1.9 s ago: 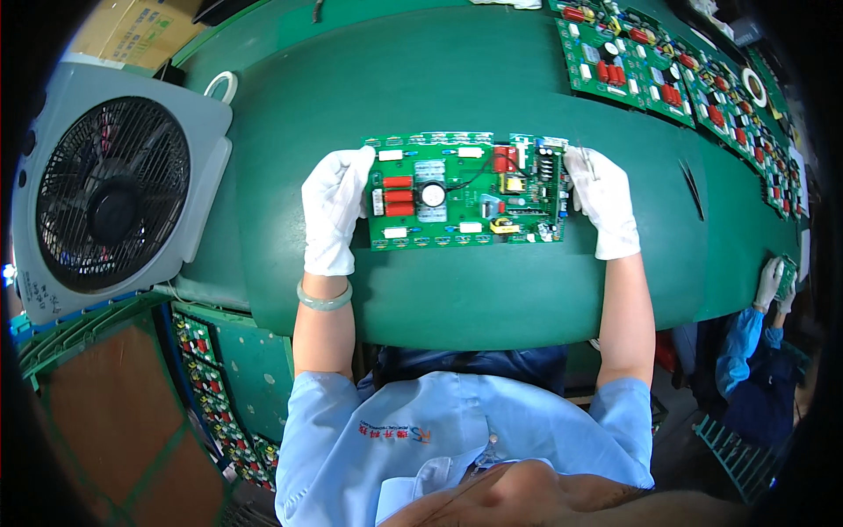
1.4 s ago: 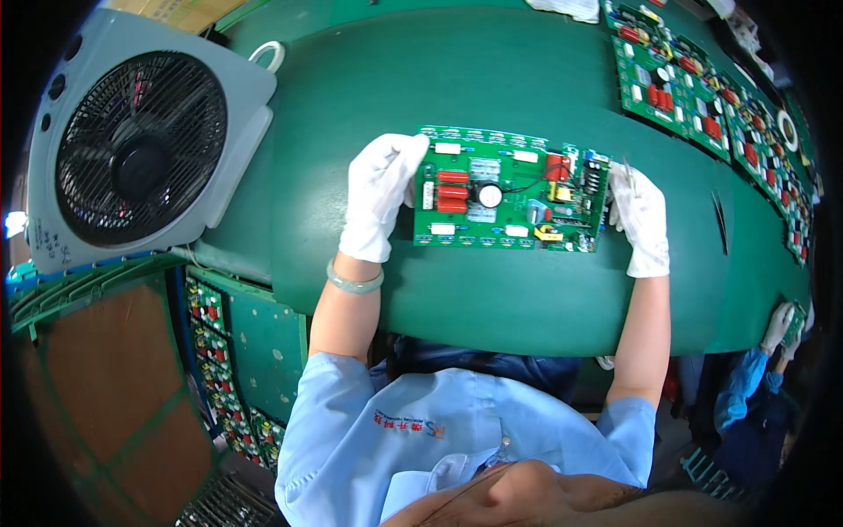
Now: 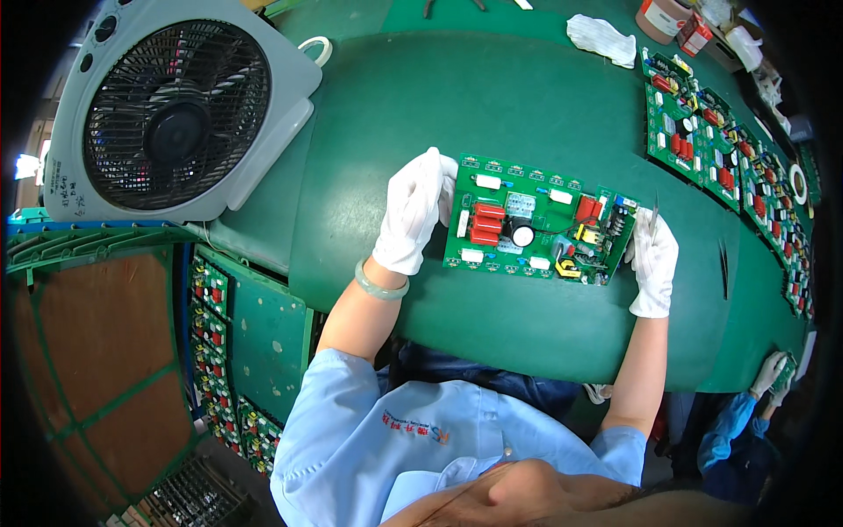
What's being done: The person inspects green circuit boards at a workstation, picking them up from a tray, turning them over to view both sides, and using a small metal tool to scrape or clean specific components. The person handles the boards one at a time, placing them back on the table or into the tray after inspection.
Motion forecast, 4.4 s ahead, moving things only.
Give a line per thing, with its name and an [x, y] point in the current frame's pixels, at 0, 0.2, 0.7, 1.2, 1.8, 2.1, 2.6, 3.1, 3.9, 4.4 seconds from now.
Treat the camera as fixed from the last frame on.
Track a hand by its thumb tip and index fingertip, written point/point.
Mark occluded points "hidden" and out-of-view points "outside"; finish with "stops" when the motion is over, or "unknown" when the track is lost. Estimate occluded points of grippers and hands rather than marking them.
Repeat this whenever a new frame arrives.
large green circuit board: [543, 221] [543, 223] [565, 260] [581, 279] [601, 312] [598, 307] [603, 314] [601, 315] [604, 342] [605, 341]
small metal scraper blade: [653, 219] [656, 220] [663, 234] [685, 275] [533, 375] [541, 362] [514, 360] [489, 371] [559, 381] [549, 368]
left hand: [429, 152]/[460, 175] [428, 153]/[458, 177] [487, 196]/[488, 217] [496, 267]/[560, 280] [532, 315]/[573, 289] [538, 310]/[574, 277] [546, 301]/[582, 283] [541, 302]/[587, 269] [531, 363]/[588, 331] [531, 366]/[584, 324]
right hand: [635, 214]/[628, 215] [638, 217]/[632, 217] [648, 231]/[642, 240] [672, 269]/[660, 248] [554, 367]/[567, 332] [564, 365]/[571, 328] [537, 354]/[546, 314] [511, 356]/[509, 317] [552, 375]/[562, 363] [554, 374]/[560, 364]

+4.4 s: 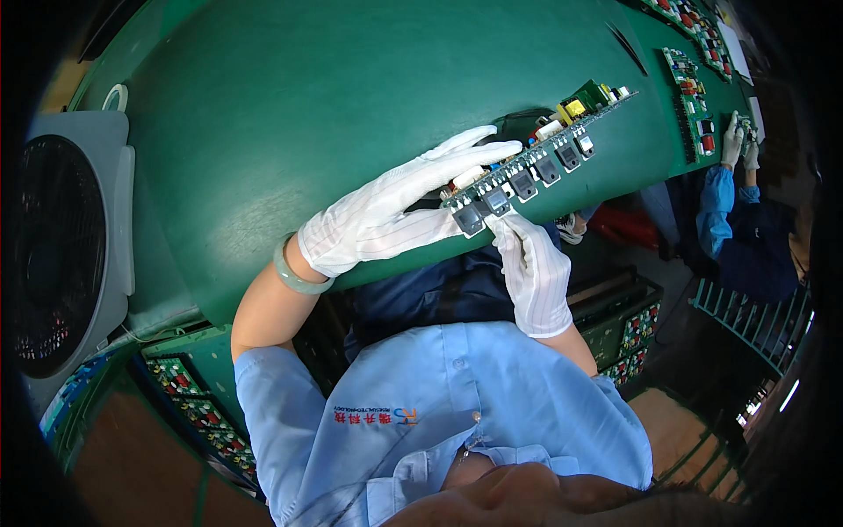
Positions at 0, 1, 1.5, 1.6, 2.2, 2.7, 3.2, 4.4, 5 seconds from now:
large green circuit board: [537, 154] [537, 155] [531, 164] [530, 164] [529, 166] [527, 166] [524, 165] stops
small metal scraper blade: [501, 228] [510, 227] [551, 219] [521, 225] [555, 211] [558, 212] [557, 211] [585, 198] [545, 216]
left hand: [467, 230]/[501, 153] [463, 230]/[501, 146] [439, 219]/[489, 163] [434, 220]/[487, 166] [440, 221]/[487, 163] [439, 220]/[486, 165] [437, 219]/[484, 163] [428, 212]/[480, 164] [446, 231]/[481, 161]
right hand: [510, 231]/[509, 217] [508, 228]/[513, 213] [540, 217]/[554, 198] [519, 226]/[526, 210] [543, 209]/[554, 193] [550, 211]/[557, 195] [547, 209]/[552, 191] [589, 206]/[591, 209] [536, 219]/[549, 199]

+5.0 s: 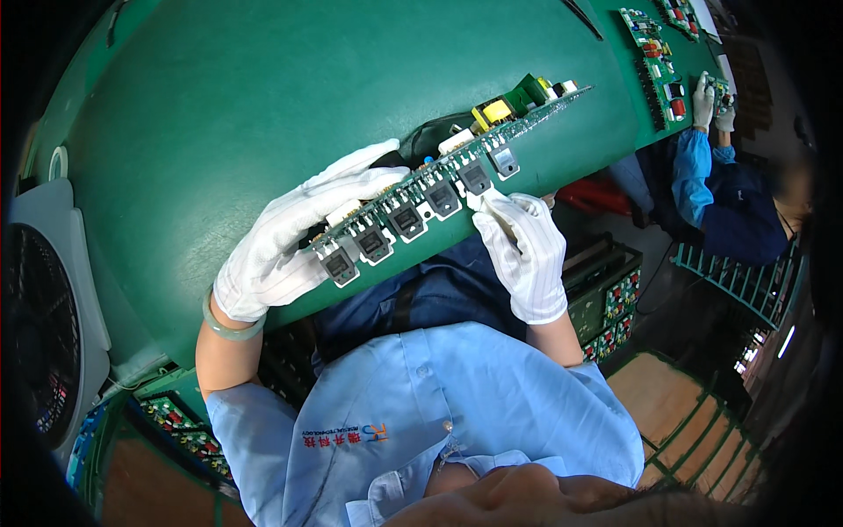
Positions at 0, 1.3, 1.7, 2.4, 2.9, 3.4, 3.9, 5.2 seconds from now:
large green circuit board: [441, 173] [443, 177] [444, 177] [444, 176] [444, 176] [445, 175] [444, 175] [414, 123]
small metal scraper blade: [493, 215] [494, 217] [495, 217] [500, 216] [500, 216] [499, 216] [523, 190] [482, 274]
left hand: [360, 271]/[397, 177] [364, 255]/[392, 182] [367, 257]/[394, 182] [373, 258]/[396, 183] [369, 260]/[396, 188] [367, 257]/[398, 186] [357, 244]/[395, 190] [350, 198]/[366, 147]
right hand: [483, 219]/[494, 196] [483, 218]/[491, 194] [484, 217]/[491, 199] [486, 215]/[490, 199] [484, 216]/[489, 193] [486, 216]/[490, 201] [512, 202]/[525, 170] [445, 271]/[475, 193]

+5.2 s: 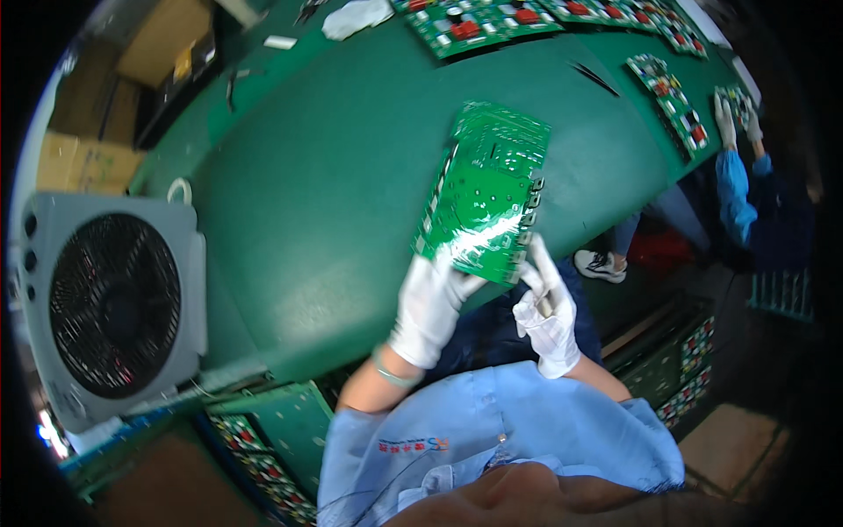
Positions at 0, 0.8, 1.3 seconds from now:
large green circuit board: [485, 191] [468, 220] [482, 241]
small metal scraper blade: [544, 303] [605, 213] [476, 321]
left hand: [444, 244]/[453, 211] [414, 254]/[405, 208] [415, 281]/[421, 225]
right hand: [515, 300]/[535, 241] [572, 199]/[583, 153] [493, 307]/[463, 267]

